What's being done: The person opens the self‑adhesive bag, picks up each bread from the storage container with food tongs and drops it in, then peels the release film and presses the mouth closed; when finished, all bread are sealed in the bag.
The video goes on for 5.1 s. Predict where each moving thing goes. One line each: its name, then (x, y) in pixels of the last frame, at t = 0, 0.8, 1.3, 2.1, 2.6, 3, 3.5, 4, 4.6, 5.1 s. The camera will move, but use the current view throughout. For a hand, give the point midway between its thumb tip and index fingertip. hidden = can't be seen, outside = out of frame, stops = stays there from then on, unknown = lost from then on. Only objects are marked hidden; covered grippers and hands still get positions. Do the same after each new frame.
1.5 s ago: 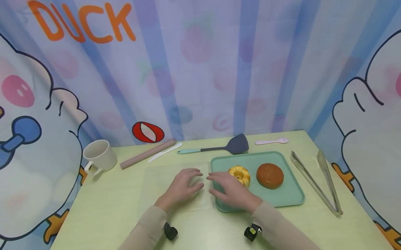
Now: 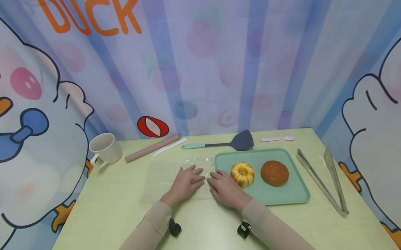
left hand: (204, 175) (200, 173) (196, 172) (191, 167) stops
right hand: (208, 180) (207, 179) (207, 179) (207, 179) (209, 176) (220, 174) (271, 167) (307, 169) (316, 182) (327, 171)

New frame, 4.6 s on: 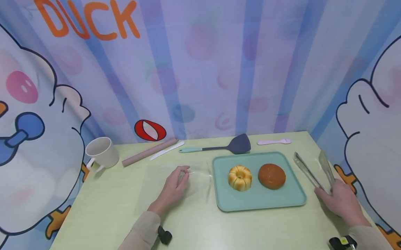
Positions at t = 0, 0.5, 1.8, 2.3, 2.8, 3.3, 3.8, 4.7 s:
metal food tongs: (324, 182) (328, 177) (298, 185) (295, 186) (297, 184) (297, 176) (281, 171) (247, 173)
round brown bun: (271, 176) (271, 176) (271, 176) (272, 176) (273, 174) (273, 165) (256, 160) (221, 169)
right hand: (313, 184) (323, 173) (293, 179) (289, 181) (291, 179) (292, 173) (277, 169) (244, 171)

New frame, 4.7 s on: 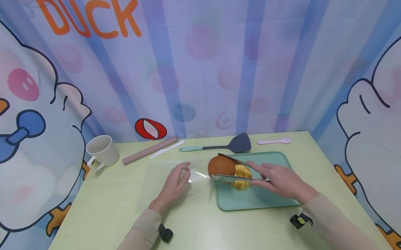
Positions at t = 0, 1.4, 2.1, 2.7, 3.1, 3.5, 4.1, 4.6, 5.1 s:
metal food tongs: (247, 172) (231, 176) (223, 178) (217, 178) (213, 177) (212, 177) (208, 178) (207, 179) (205, 180)
round brown bun: (221, 168) (208, 177) (202, 179) (198, 177) (197, 177) (196, 176) (196, 179) (195, 182) hidden
left hand: (190, 169) (194, 170) (196, 170) (198, 170) stops
right hand: (244, 170) (228, 172) (221, 174) (216, 173) (213, 174) (211, 173) (209, 175) (208, 177) (205, 176)

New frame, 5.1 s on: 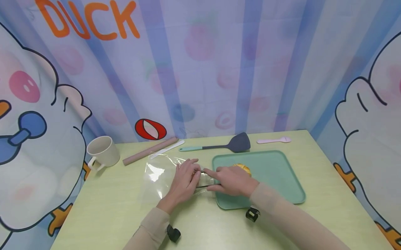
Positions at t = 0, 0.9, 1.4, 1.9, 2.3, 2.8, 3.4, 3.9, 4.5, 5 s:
metal food tongs: (204, 179) (203, 179) (213, 178) (218, 181) (214, 180) (212, 181) (235, 174) (256, 174) (269, 180) (267, 182)
left hand: (200, 167) (198, 166) (191, 164) (192, 165) (194, 166) (194, 165) (188, 162) stops
right hand: (205, 176) (203, 176) (212, 175) (216, 177) (213, 176) (211, 178) (232, 171) (251, 171) (264, 177) (263, 179)

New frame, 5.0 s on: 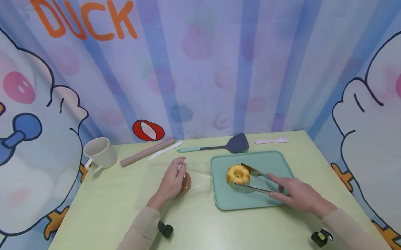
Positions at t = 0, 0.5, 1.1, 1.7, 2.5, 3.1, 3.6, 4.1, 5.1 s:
metal food tongs: (265, 183) (269, 184) (261, 176) (245, 176) (239, 174) (236, 177) (233, 176) (230, 178) (227, 176)
yellow fluted ring bread: (238, 176) (239, 177) (230, 168) (211, 170) (207, 172) (203, 177) stops
right hand: (262, 180) (265, 181) (258, 173) (243, 173) (236, 171) (233, 174) (230, 173) (227, 173) (225, 173)

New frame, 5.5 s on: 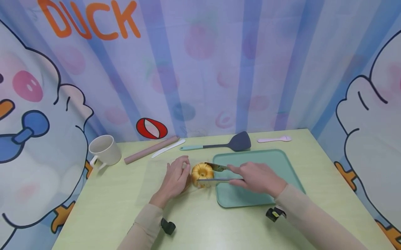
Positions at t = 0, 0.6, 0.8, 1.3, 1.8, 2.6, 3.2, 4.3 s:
metal food tongs: (227, 174) (227, 175) (231, 173) (251, 165) (280, 160) (310, 166) (312, 171) (312, 170)
right hand: (225, 172) (225, 172) (229, 170) (247, 162) (274, 156) (303, 161) (307, 166) (284, 160)

